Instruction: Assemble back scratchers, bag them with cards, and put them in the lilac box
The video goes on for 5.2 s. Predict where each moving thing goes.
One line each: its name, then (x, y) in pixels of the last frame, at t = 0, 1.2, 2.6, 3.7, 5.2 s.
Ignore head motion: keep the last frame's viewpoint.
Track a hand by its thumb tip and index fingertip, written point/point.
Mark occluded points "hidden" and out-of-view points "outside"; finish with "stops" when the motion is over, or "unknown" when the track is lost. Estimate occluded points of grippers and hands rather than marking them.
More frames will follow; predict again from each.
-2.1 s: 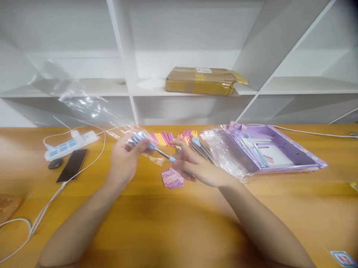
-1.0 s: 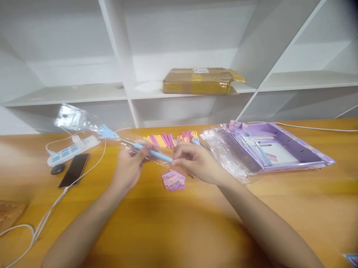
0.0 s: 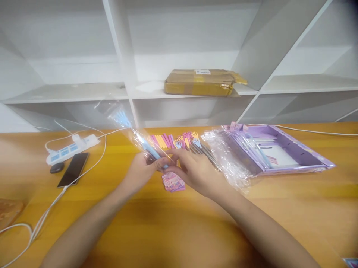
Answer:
blue back scratcher: (143, 141) (150, 140) (152, 141) (157, 143) (164, 150)
clear plastic bag: (134, 134) (145, 135) (145, 135) (153, 138) (162, 145)
left hand: (169, 159)/(167, 161) (161, 154)/(170, 159) (176, 172)/(172, 166) (171, 169)/(171, 179) (170, 177)/(170, 188)
right hand: (168, 167)/(167, 154) (169, 170)/(175, 172) (172, 160)/(169, 153) (169, 166)/(173, 175) (175, 171)/(177, 180)

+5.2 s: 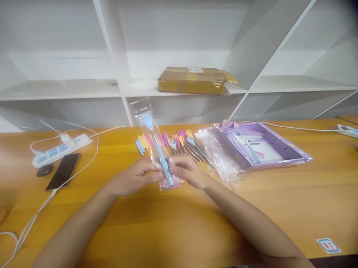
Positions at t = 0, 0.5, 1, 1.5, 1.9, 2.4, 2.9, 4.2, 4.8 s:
blue back scratcher: (158, 149) (163, 148) (158, 158) (149, 213) (153, 217) (145, 224) (145, 224) (144, 242) (145, 243)
clear plastic bag: (156, 144) (162, 146) (157, 154) (149, 208) (154, 214) (147, 217) (148, 222) (145, 237) (146, 238)
small pink card: hidden hidden hidden hidden hidden hidden (167, 180) (146, 196) (152, 176)
left hand: (164, 175)/(164, 186) (165, 174)/(161, 188) (156, 188)/(155, 204) (143, 170)/(146, 164) (146, 172)/(145, 172) (141, 171)/(142, 173) (147, 181)/(147, 174) (142, 175)/(142, 178) (144, 177)/(145, 178)
right hand: (169, 169)/(171, 178) (165, 174)/(171, 181) (165, 186)/(164, 194) (155, 243)/(156, 245) (159, 249)/(165, 239) (170, 182)/(169, 173) (173, 177)/(175, 181) (152, 195)/(155, 198) (156, 181)/(157, 178)

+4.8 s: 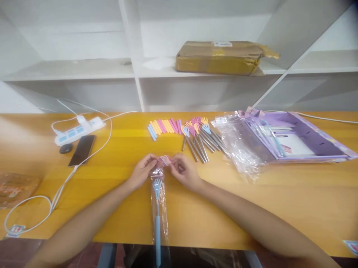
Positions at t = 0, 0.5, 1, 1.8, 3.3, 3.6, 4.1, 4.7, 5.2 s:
blue back scratcher: (158, 218) (158, 218) (161, 219) (166, 221) (164, 221) (163, 221) (162, 221) (168, 219) (161, 216)
clear plastic bag: (159, 214) (160, 214) (163, 215) (167, 216) (164, 216) (163, 217) (163, 217) (168, 212) (163, 211)
small pink card: (165, 160) (166, 159) (163, 161) (163, 166) (160, 172) (158, 176) (158, 177) (166, 168) (163, 168)
left hand: (157, 161)/(158, 162) (159, 162)/(161, 163) (147, 154)/(164, 160) (146, 154)/(167, 160) (160, 167)/(161, 159) (158, 165)/(158, 155) (158, 165)/(158, 156) (168, 181)/(171, 171) (166, 176)/(169, 171)
right hand: (170, 165)/(171, 162) (172, 163)/(173, 160) (171, 162)/(170, 160) (171, 164)/(168, 163) (168, 171)/(165, 169) (167, 175)/(163, 172) (166, 175)/(166, 162) (172, 164)/(170, 163) (168, 172)/(163, 170)

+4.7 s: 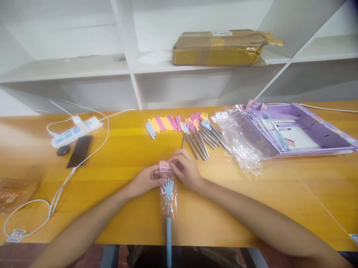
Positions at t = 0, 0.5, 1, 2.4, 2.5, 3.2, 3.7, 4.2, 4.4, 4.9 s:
blue back scratcher: (169, 219) (162, 216) (162, 217) (176, 215) (178, 216) (177, 221) (167, 225) (170, 223) stops
clear plastic bag: (169, 212) (163, 211) (163, 212) (177, 211) (178, 211) (177, 217) (167, 219) (170, 218) stops
left hand: (168, 180)/(171, 170) (166, 175)/(168, 170) (166, 176)/(169, 170) (166, 176)/(170, 164) (166, 175)/(170, 166) (164, 172)/(165, 175) (166, 177)/(167, 172) (165, 174)/(164, 171) stops
right hand: (171, 163)/(169, 162) (168, 171)/(162, 170) (169, 172)/(170, 176) (163, 168)/(168, 164) (162, 168)/(168, 160) (165, 171)/(162, 159) (165, 178)/(157, 160) (168, 175)/(156, 157) (169, 175)/(157, 157) (171, 174)/(159, 162)

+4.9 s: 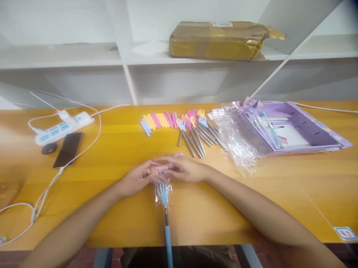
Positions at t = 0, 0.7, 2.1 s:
blue back scratcher: (167, 224) (159, 196) (266, 129)
clear plastic bag: (167, 219) (160, 193) (265, 127)
small pink card: (159, 170) (159, 147) (247, 103)
left hand: (158, 173)/(161, 170) (164, 178)/(161, 177) (161, 188)/(165, 192)
right hand: (166, 173)/(154, 161) (168, 152)/(165, 145) (274, 122)/(284, 115)

